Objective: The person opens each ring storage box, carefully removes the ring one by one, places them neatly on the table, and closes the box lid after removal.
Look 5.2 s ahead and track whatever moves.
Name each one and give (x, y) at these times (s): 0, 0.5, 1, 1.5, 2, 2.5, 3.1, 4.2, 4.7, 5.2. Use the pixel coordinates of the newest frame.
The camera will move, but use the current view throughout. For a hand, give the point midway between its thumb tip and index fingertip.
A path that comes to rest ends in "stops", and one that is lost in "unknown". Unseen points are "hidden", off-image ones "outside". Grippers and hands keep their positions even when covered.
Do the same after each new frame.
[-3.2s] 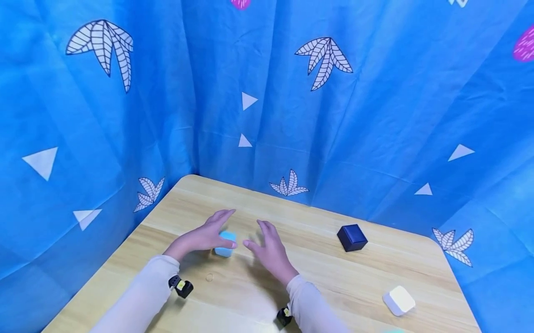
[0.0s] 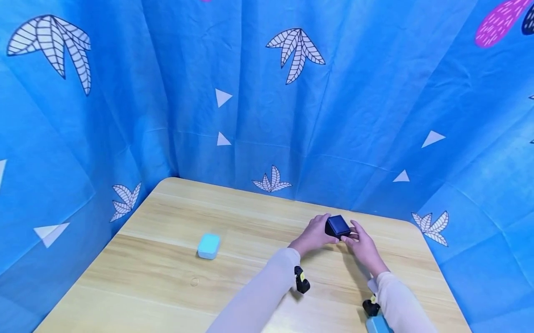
dark blue ring box: (338, 227) (337, 228) (334, 231) (327, 234) (319, 238) (308, 241) (293, 244) (270, 248) (260, 250) (256, 251)
left hand: (332, 228) (331, 229) (329, 230) (322, 234) (313, 237) (302, 240) (286, 243) (263, 246) (253, 248) (249, 250)
right hand: (344, 229) (341, 231) (338, 231) (330, 234) (322, 238) (310, 241) (294, 244) (270, 248) (261, 249) (258, 250)

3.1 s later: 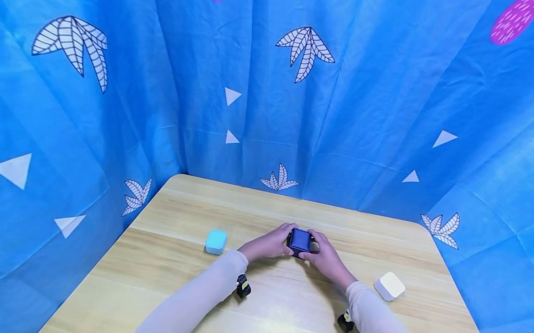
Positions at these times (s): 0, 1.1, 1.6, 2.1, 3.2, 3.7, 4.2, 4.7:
dark blue ring box: (300, 241) (277, 245) (267, 247) stops
left hand: (293, 241) (269, 243) (260, 245) (256, 247) stops
right hand: (301, 242) (277, 245) (268, 247) (264, 247) (265, 247) (266, 244) (268, 238) (269, 234)

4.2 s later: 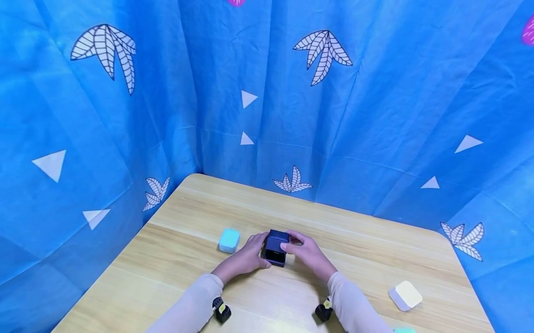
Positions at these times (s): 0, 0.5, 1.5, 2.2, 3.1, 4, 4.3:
right hand: (280, 239) (282, 236) (284, 229) (281, 245) (273, 255) stops

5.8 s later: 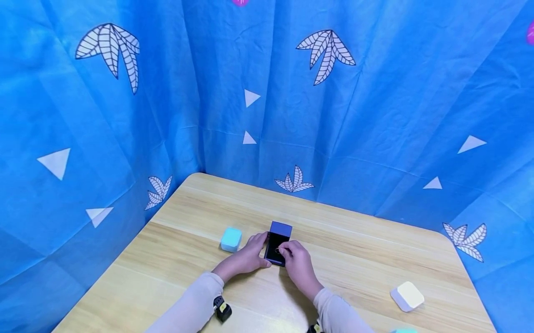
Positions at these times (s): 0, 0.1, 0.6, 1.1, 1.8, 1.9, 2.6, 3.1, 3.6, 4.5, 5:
small metal ring: (278, 251) (277, 252) (271, 271) (269, 283) stops
right hand: (276, 251) (275, 253) (269, 268) (268, 282) (267, 283) (267, 283) (271, 267) (288, 230) (284, 226) (278, 233) (279, 234)

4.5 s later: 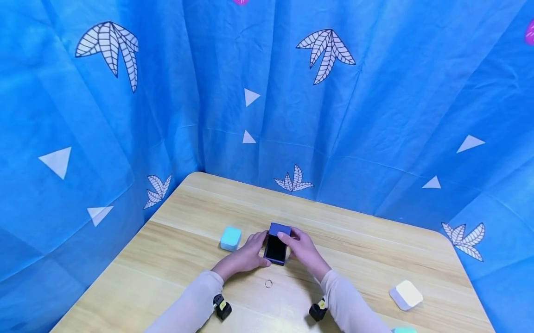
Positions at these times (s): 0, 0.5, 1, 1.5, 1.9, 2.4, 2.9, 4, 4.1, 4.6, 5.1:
left hand: (266, 247) (267, 246) (267, 247) (267, 248) (267, 248) (268, 248) (272, 240) (326, 244) (334, 246) (360, 257) (380, 273)
right hand: (278, 232) (279, 233) (276, 239) (274, 246) (273, 248) (273, 247) (277, 241) (349, 249) (356, 252) (392, 270) (412, 282)

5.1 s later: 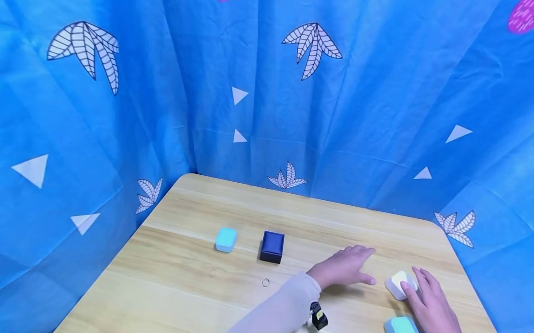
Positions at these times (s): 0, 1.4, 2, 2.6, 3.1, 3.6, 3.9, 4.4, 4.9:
white ring box: (400, 285) (402, 284) (389, 280) (377, 275) (366, 272) (354, 269) (347, 268) (337, 265) (327, 262)
left hand: (375, 267) (401, 287) (383, 282) (371, 277) (361, 274) (347, 270) (340, 268) (331, 266) (321, 263)
right hand: (407, 274) (403, 288) (388, 286) (375, 278) (362, 275) (353, 270) (347, 267) (337, 265) (327, 263)

